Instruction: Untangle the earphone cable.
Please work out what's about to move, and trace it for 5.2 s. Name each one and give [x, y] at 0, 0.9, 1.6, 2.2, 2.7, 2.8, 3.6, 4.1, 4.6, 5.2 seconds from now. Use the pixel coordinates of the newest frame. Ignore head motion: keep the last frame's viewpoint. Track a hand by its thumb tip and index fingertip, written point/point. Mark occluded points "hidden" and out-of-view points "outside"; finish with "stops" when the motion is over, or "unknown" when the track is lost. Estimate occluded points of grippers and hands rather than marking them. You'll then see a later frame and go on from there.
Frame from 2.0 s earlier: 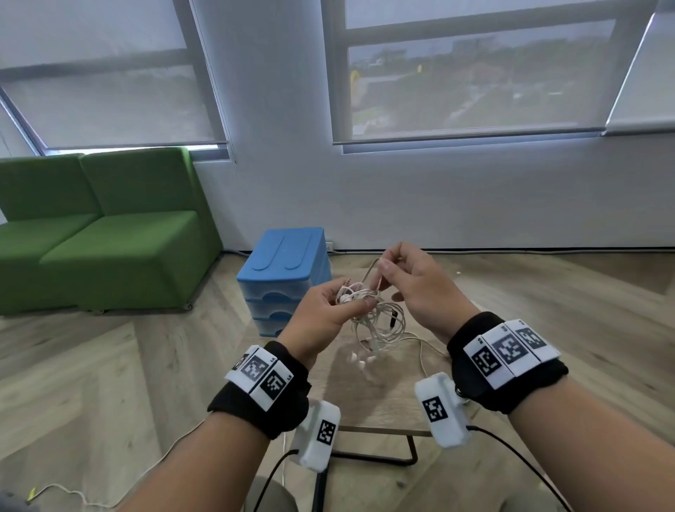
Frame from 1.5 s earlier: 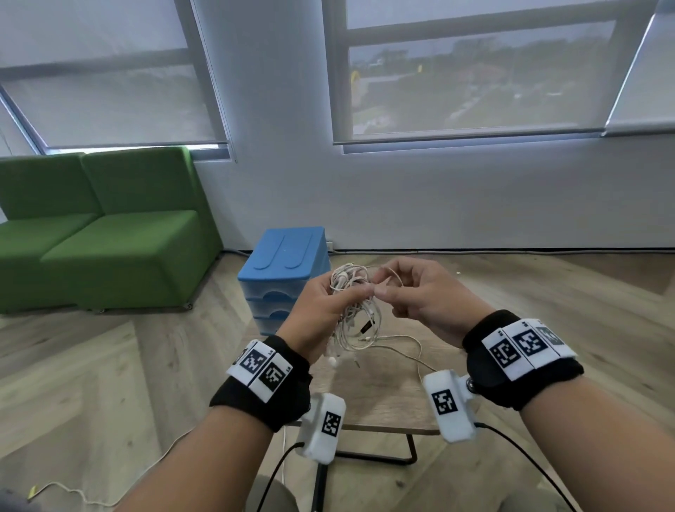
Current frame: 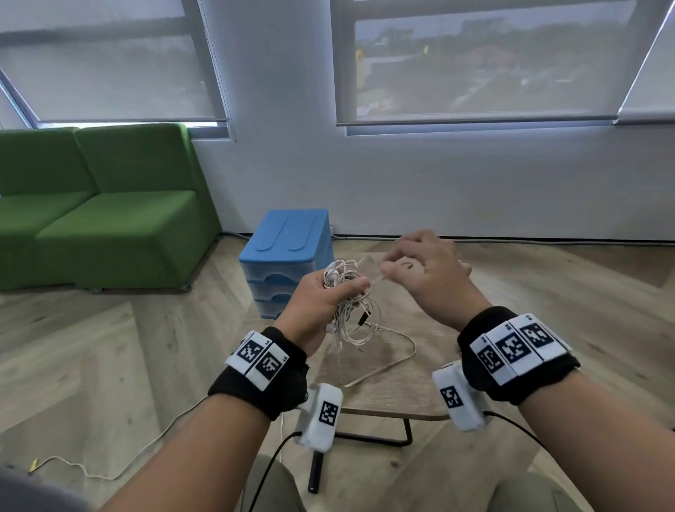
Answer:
tangled white earphone cables: [350, 302] [358, 297] [352, 300] [349, 296] [354, 299] [353, 298] [351, 300] [349, 300] [350, 304] [368, 295]
left hand: [366, 283]/[365, 281] [373, 277]/[369, 279] [371, 282]/[367, 280] [368, 274]/[364, 276] [371, 279]/[367, 276] [367, 278]/[365, 275] [360, 281]/[356, 278] [366, 293]/[369, 278] [357, 291]/[369, 283] [358, 302]/[366, 275]
right hand: [382, 266]/[383, 272] [377, 271]/[378, 278] [422, 224]/[417, 237] [398, 244]/[396, 257] [384, 254]/[381, 262] [385, 252]/[382, 262] [405, 241]/[401, 252] [403, 289]/[397, 286] [377, 272]/[376, 280] [383, 279]/[383, 279]

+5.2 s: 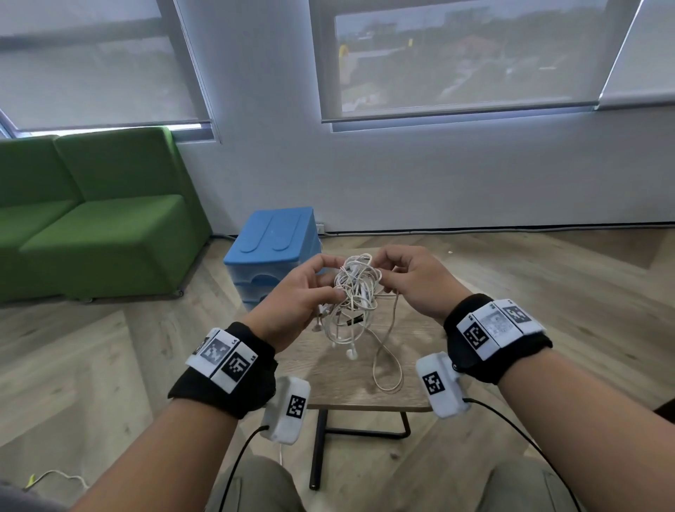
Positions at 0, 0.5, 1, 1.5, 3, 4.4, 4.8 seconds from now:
tangled white earphone cables: [353, 291] [356, 289] [355, 286] [352, 287] [362, 297] [319, 285] [331, 286]
left hand: [343, 299]/[351, 272] [346, 292]/[349, 268] [342, 277]/[354, 259] [348, 277]/[351, 261] [371, 292]/[378, 270] [313, 260]/[330, 245] [333, 273]/[347, 253]
right hand: [368, 275]/[368, 274] [379, 276]/[370, 273] [366, 264]/[363, 265] [361, 265]/[355, 263] [369, 264]/[373, 268] [359, 262]/[354, 268] [366, 254]/[363, 258]

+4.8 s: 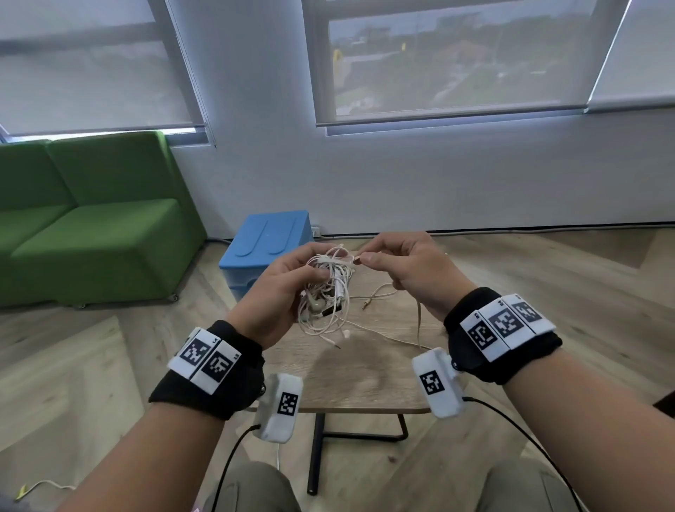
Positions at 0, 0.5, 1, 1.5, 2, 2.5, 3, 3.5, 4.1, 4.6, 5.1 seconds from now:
tangled white earphone cables: [327, 288] [321, 285] [330, 285] [332, 287] [341, 289] [335, 284] [337, 282] [344, 279] [338, 286] [339, 292] [333, 297]
left hand: [328, 276]/[343, 256] [332, 263]/[351, 258] [342, 268]/[351, 259] [339, 273]/[349, 259] [339, 273]/[347, 263] [342, 264]/[343, 259] [331, 264]/[334, 258] [338, 255]/[325, 237] [343, 265]/[345, 265] [345, 267]/[343, 268] [344, 269]/[343, 270]
right hand: [362, 256]/[359, 260] [356, 252]/[352, 256] [373, 241]/[374, 250] [366, 271]/[360, 268] [362, 273]/[357, 271] [363, 251]/[358, 243] [343, 276]/[357, 278] [359, 266]/[364, 276] [388, 249]/[387, 248] [401, 223]/[396, 234] [380, 226]/[378, 237]

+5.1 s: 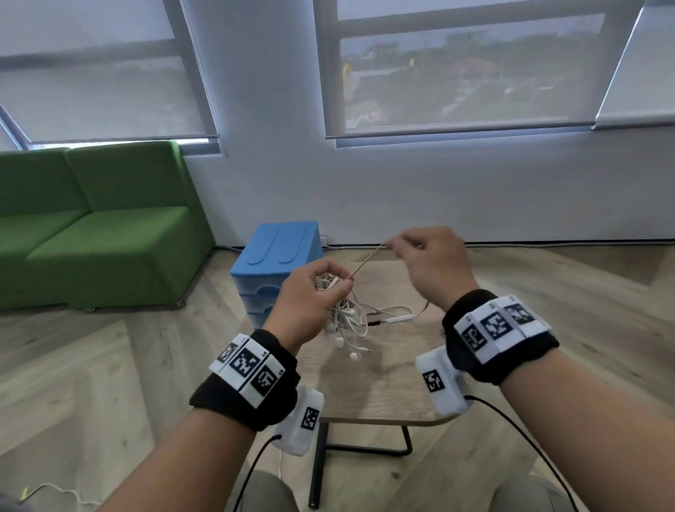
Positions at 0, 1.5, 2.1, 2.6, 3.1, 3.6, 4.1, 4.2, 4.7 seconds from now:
tangled white earphone cables: [342, 306] [336, 301] [337, 297] [336, 296] [327, 302] [318, 304] [319, 286] [324, 288] [322, 292]
left hand: [353, 280]/[353, 280] [344, 274]/[345, 272] [343, 273]/[343, 274] [342, 270]/[342, 271] [336, 280]/[334, 279] [322, 282]/[324, 283] [311, 263]/[318, 266] stops
right hand: [389, 238]/[387, 249] [354, 283]/[358, 289] [368, 281]/[359, 249] [394, 243]/[391, 233] [406, 215]/[397, 229] [446, 218]/[433, 222] [378, 294]/[361, 266] [355, 310]/[342, 298] [344, 323]/[344, 316]

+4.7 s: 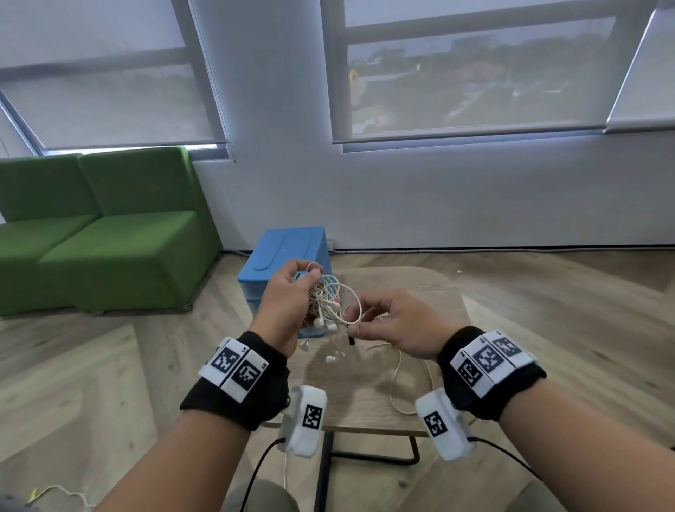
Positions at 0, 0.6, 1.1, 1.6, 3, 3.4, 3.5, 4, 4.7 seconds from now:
tangled white earphone cables: [328, 299] [345, 301] [350, 300] [343, 300] [356, 290] [350, 293] [348, 292] [348, 302] [361, 308]
left hand: [317, 271]/[322, 272] [337, 302]/[346, 278] [339, 283]/[351, 281] [342, 278]/[346, 276] [365, 287]/[366, 274] [352, 303]/[352, 293] [353, 302]/[350, 289] [373, 309]/[364, 307] [389, 309]/[388, 304]
right hand: [350, 330]/[350, 324] [374, 302]/[373, 302] [362, 307]/[363, 294] [340, 296]/[342, 294] [366, 274]/[372, 276] [381, 259]/[381, 264] [384, 254]/[383, 259] [391, 236]/[386, 236] [404, 227]/[404, 230]

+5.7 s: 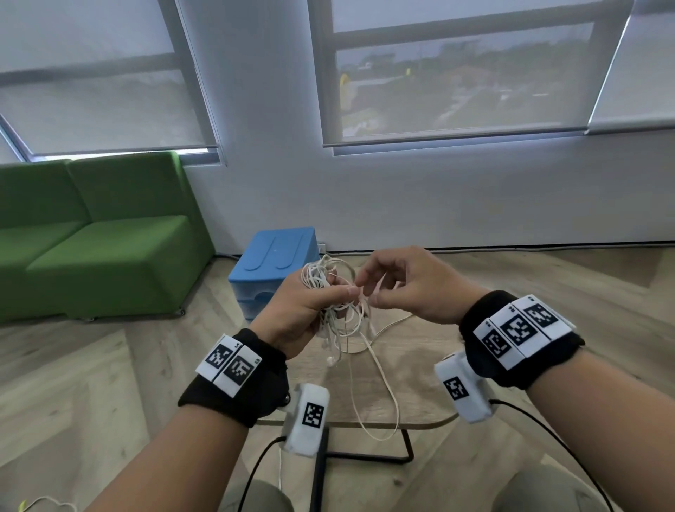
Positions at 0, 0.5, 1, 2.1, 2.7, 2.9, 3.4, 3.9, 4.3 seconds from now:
tangled white earphone cables: [334, 299] [330, 292] [339, 311] [333, 309] [337, 309] [334, 305] [343, 317] [334, 304] [329, 304]
left hand: [359, 295]/[351, 291] [351, 294]/[343, 269] [363, 309]/[356, 296] [359, 301]/[355, 295] [363, 297]/[359, 284] [358, 294]/[359, 283] [366, 312]/[368, 306] [354, 290]/[354, 286] [349, 290]/[349, 286]
right hand: [369, 300]/[361, 286] [362, 297]/[359, 285] [403, 276]/[383, 245] [386, 254]/[391, 264] [380, 269]/[382, 276] [413, 250]/[412, 258] [438, 249]/[438, 248] [383, 287]/[375, 262] [390, 255]/[390, 260]

